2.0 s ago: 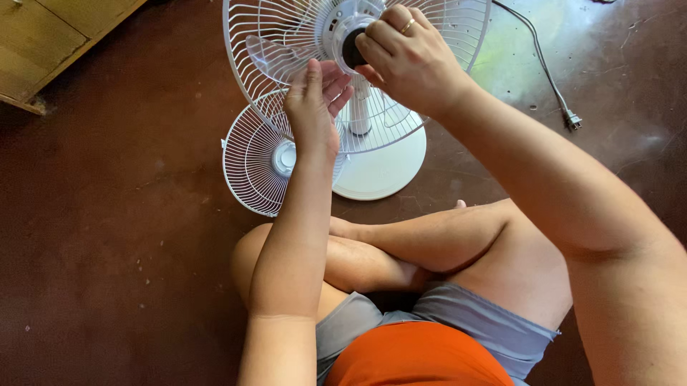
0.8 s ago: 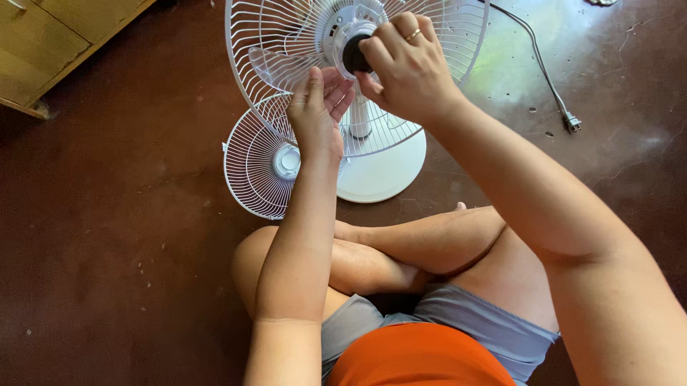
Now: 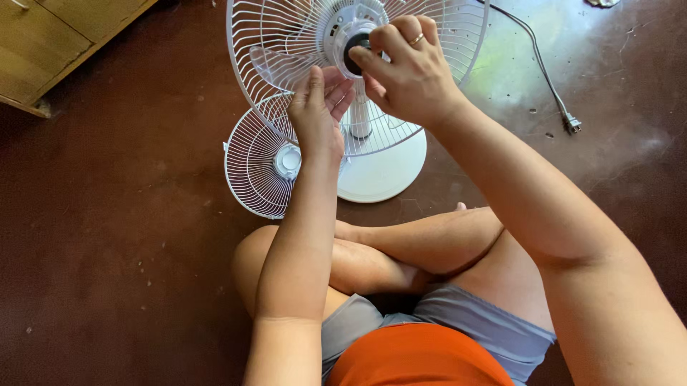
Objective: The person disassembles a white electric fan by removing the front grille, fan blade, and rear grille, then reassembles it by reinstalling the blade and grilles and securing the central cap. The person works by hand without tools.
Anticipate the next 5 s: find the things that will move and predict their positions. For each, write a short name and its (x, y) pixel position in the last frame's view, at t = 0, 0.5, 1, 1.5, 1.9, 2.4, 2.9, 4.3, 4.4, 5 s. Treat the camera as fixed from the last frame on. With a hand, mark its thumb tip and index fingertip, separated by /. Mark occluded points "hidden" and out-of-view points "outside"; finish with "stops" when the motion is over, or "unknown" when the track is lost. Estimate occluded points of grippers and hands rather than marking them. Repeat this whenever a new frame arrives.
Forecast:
black blade cap: (360, 53) (360, 53) (360, 52) (362, 51) (361, 53) (362, 50) (361, 52) (364, 187) (361, 177) (367, 173)
right hand: (371, 74)/(360, 55) (353, 48)/(382, 51) (372, 72)/(368, 47) (352, 67)/(386, 48) (374, 74)/(369, 47) (350, 62)/(389, 50) (379, 72)/(371, 46) (370, 196)/(368, 180) (367, 184)/(366, 171) (370, 181)/(374, 165)

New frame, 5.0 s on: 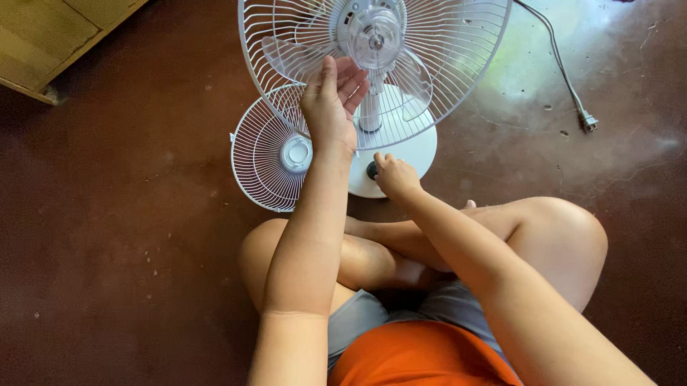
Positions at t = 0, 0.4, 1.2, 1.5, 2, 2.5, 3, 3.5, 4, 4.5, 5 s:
clear plastic fan blade: (375, 41) (375, 41) (374, 44) (377, 43) (375, 45) (380, 48) (517, 67) (589, 105) (480, 119) (449, 152) (446, 156)
left hand: (326, 62)/(344, 63) (324, 62)/(342, 64) (325, 74)/(346, 79) (277, 114)/(285, 119) (282, 92)/(280, 76) (281, 93)/(278, 78) (280, 95)/(281, 80) (283, 93)/(284, 78) (284, 93)/(287, 75) (284, 92)/(285, 75) (285, 93)/(288, 79)
right hand: (376, 179)/(381, 163) (371, 180)/(378, 162) (388, 41)/(391, 32) (392, 40)/(393, 30) (388, 42)/(390, 34) (394, 46)/(396, 36) (530, 61)/(527, 48) (601, 103)/(600, 102) (489, 139)/(495, 143) (458, 164)/(462, 167) (460, 158)/(463, 162)

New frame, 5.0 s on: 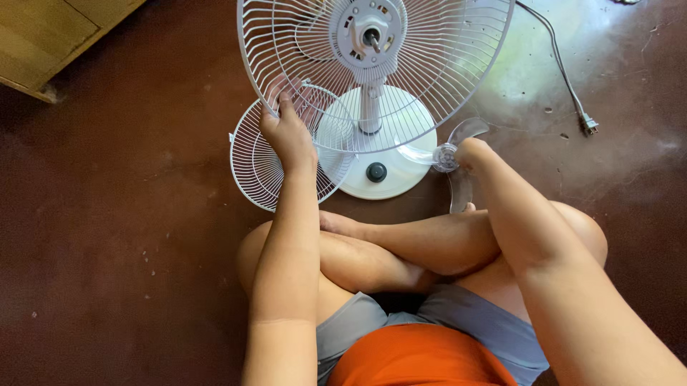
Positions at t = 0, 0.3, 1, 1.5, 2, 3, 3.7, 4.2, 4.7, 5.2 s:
right hand: (460, 160)/(463, 163) (439, 159)/(445, 154) (367, 60)/(384, 23) (388, 45)/(363, 34) (364, 57)/(382, 17) (362, 53)/(382, 13) (374, 60)/(375, 10) (353, 64)/(359, 30) (365, 57)/(389, 10) (349, 59)/(354, 26)

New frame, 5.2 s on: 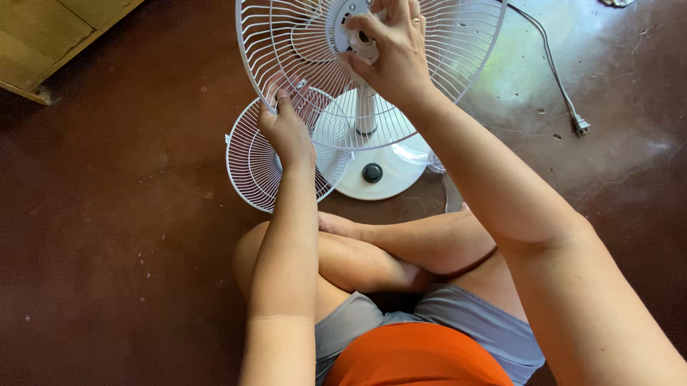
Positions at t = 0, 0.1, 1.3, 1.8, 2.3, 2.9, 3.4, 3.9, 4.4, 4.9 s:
right hand: (346, 59)/(351, 26) (351, 60)/(352, 21) (362, 57)/(387, 2) (350, 65)/(355, 23) (364, 63)/(386, 21) (346, 59)/(351, 21) (360, 64)/(384, 25) (350, 57)/(366, 2) (363, 64)/(384, 29) (353, 55)/(368, 4)

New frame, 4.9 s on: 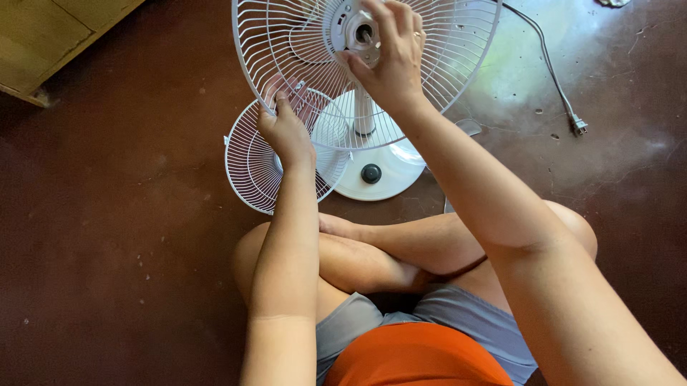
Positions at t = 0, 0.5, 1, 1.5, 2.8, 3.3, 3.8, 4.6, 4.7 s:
right hand: (351, 56)/(365, 5) (350, 55)/(374, 16) (346, 50)/(387, 7) (346, 54)/(363, 16) (349, 53)/(383, 5) (344, 54)/(360, 20) (354, 61)/(385, 31) (350, 55)/(389, 15) (352, 59)/(389, 29)

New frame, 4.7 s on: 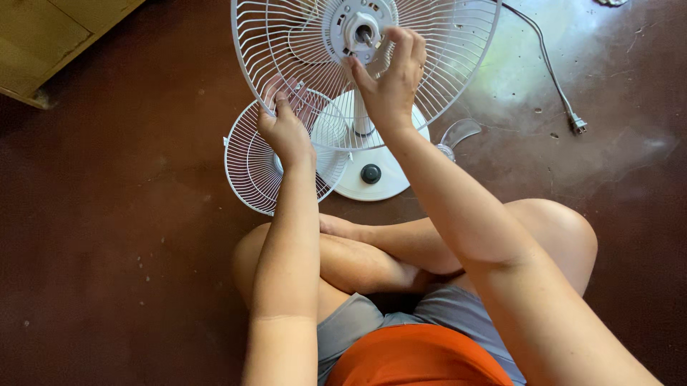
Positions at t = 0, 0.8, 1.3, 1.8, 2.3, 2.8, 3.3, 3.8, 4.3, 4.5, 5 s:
right hand: (351, 59)/(387, 29) (347, 56)/(381, 10) (341, 52)/(351, 22) (349, 61)/(386, 32) (336, 58)/(349, 26) (350, 67)/(383, 35) (338, 53)/(349, 21) (353, 63)/(382, 31) (339, 54)/(364, 5) (348, 62)/(393, 19) (345, 55)/(358, 21)

